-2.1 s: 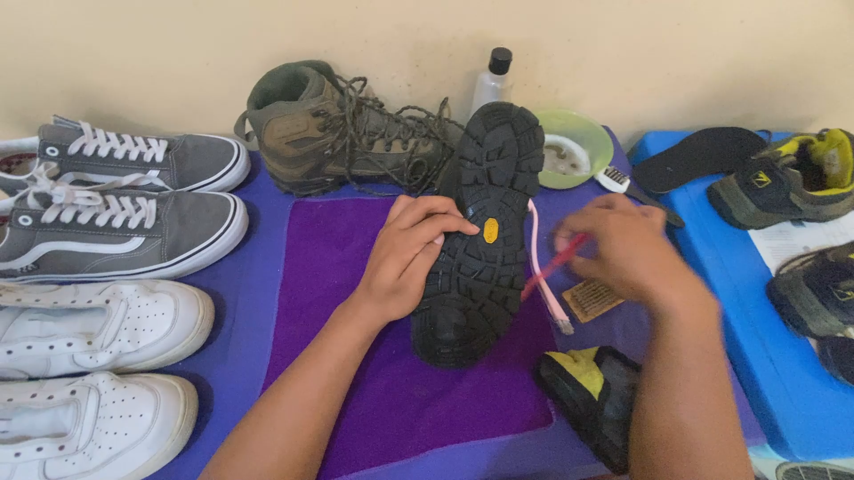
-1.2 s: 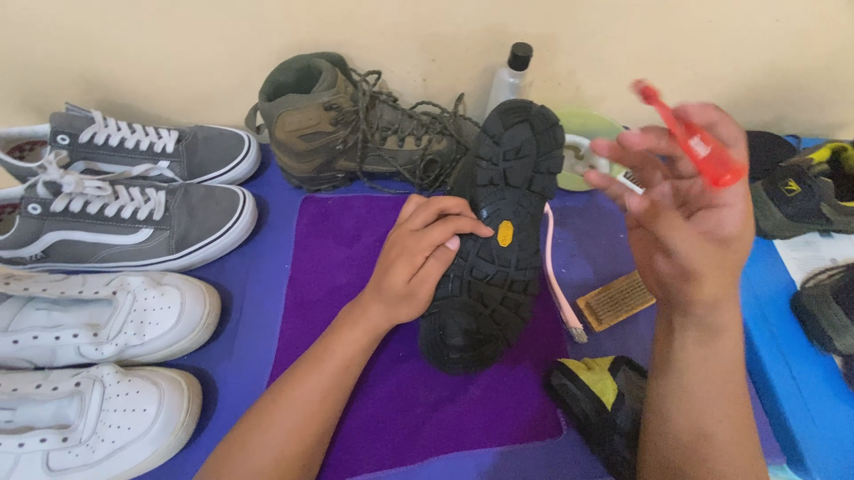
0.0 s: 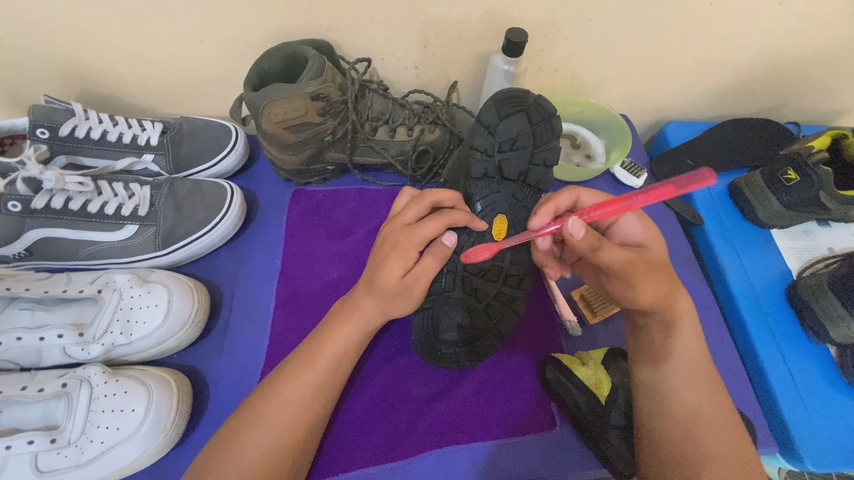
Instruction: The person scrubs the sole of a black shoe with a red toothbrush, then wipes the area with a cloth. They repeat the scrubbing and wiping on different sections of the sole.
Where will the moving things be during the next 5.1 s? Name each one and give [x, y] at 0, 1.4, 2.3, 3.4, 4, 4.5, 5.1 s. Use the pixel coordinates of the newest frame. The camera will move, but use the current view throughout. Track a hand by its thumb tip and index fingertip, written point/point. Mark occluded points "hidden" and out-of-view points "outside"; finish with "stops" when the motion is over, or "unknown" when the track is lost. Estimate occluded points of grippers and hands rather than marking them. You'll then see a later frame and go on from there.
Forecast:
red toothbrush: [590, 215] [558, 196] [522, 213] [526, 216] [529, 212] [538, 210] [570, 238]
left hand: [453, 230]/[486, 224] [453, 239]/[485, 248] stops
right hand: [565, 228]/[535, 227] [539, 220]/[547, 167] [498, 231]/[518, 199] [502, 230]/[525, 203] [504, 228]/[530, 200] [512, 230]/[536, 208] [532, 241]/[551, 238]

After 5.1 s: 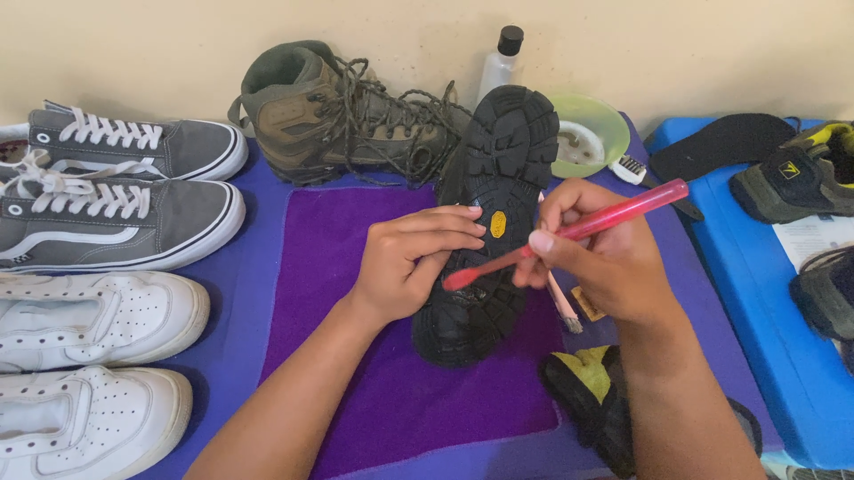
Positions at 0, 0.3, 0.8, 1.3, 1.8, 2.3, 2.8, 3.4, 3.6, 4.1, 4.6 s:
red toothbrush: [567, 235] [578, 254] [568, 309] [570, 316] [580, 238] [597, 293] [579, 319] [556, 314] [561, 311] [577, 313] [581, 305]
right hand: [529, 238]/[549, 235] [535, 273]/[529, 276] [587, 354]/[524, 302] [686, 403]/[535, 319] [615, 245]/[598, 257] [605, 301]/[568, 245] [558, 311]/[555, 309] [537, 309]/[528, 308] [541, 307]/[530, 304] [556, 302]/[547, 301] [560, 294]/[563, 295]

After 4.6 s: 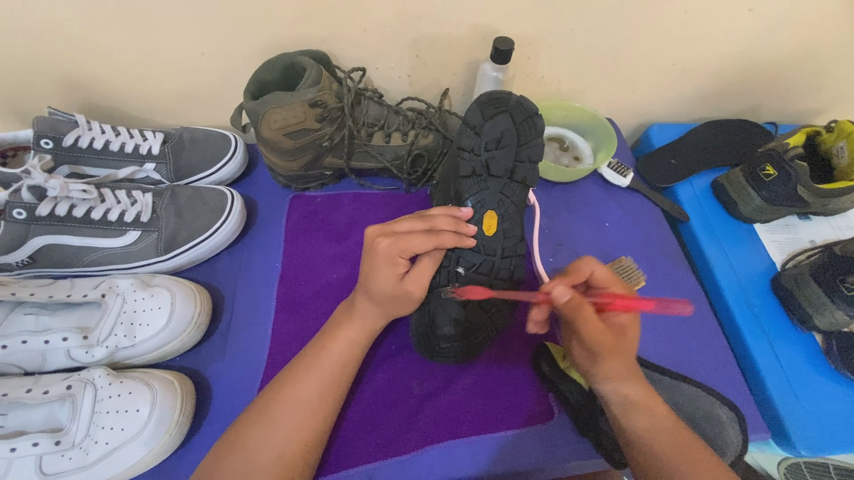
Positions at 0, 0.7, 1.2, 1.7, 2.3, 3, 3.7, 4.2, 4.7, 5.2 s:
red toothbrush: [572, 300] [554, 301] [574, 302] [577, 305] [566, 304] [574, 304] [565, 317] [568, 310] [559, 307] [556, 310]
right hand: [552, 290]/[555, 291] [533, 294]/[525, 294] [552, 289]/[550, 290] [555, 291]/[550, 292] [539, 293]/[530, 294] [552, 292]/[537, 294] [536, 300]/[529, 307] [548, 293]/[536, 300] [540, 292]/[531, 301] [536, 296]/[528, 302]

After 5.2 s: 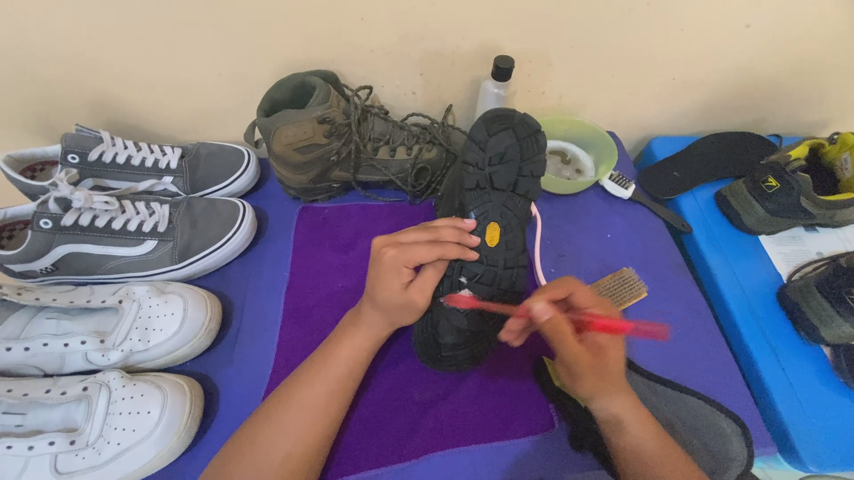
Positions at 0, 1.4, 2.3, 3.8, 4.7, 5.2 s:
red toothbrush: [556, 317] [563, 310] [568, 316] [576, 345] [577, 327] [614, 320]
right hand: [536, 303]/[529, 309] [546, 294]/[533, 302] [552, 299]/[540, 313] [549, 323]/[542, 344] [555, 310]/[549, 329] [600, 307]/[589, 312]

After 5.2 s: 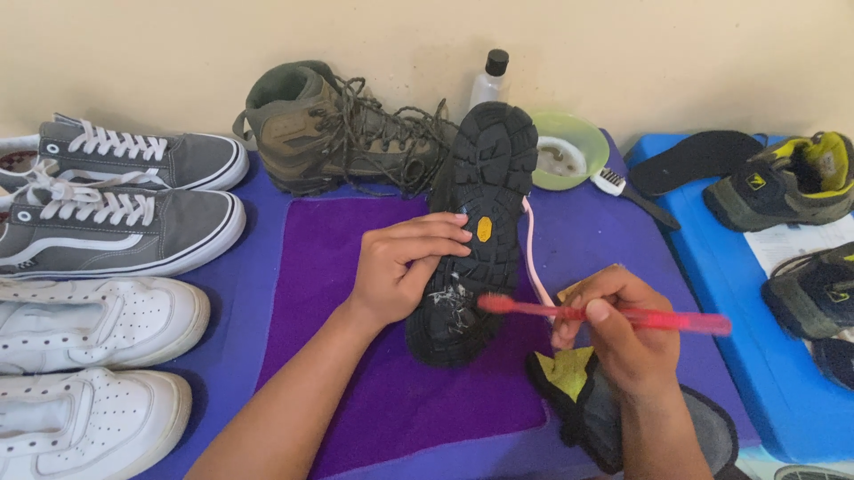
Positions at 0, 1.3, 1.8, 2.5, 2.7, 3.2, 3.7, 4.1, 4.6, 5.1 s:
red toothbrush: [604, 316] [504, 336] stops
gray and yellow cloth: [614, 413] [650, 400] [569, 386] [580, 393] [584, 396] [586, 396] [583, 386] [576, 383] [575, 379] [531, 408]
right hand: [591, 303]/[580, 309] [669, 357]/[657, 349] [445, 282]/[448, 273] [475, 286]/[477, 289] [493, 285]/[496, 281] [475, 284]/[478, 273] [465, 287]/[468, 277] [464, 287]/[467, 290] [458, 286]/[445, 270] [493, 272]/[500, 253]

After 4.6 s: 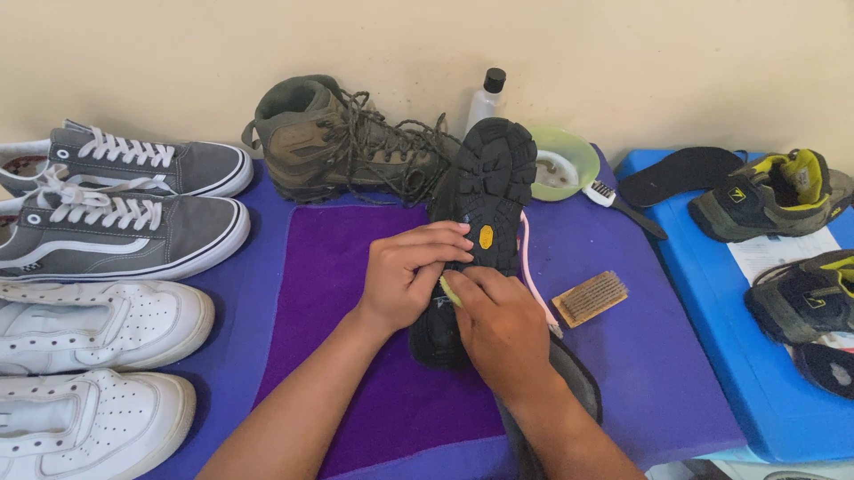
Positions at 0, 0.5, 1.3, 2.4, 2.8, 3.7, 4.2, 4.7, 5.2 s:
gray and yellow cloth: [574, 379] [532, 407] [531, 420] [524, 420] [523, 416] [572, 382] stops
right hand: [461, 290]/[448, 274] [495, 276]/[501, 258] [468, 306]/[462, 317] [464, 309]/[455, 310] [481, 311]/[477, 298] [427, 322]/[431, 308] [453, 308]/[458, 311] [431, 313]/[436, 311] [439, 308]/[436, 306]

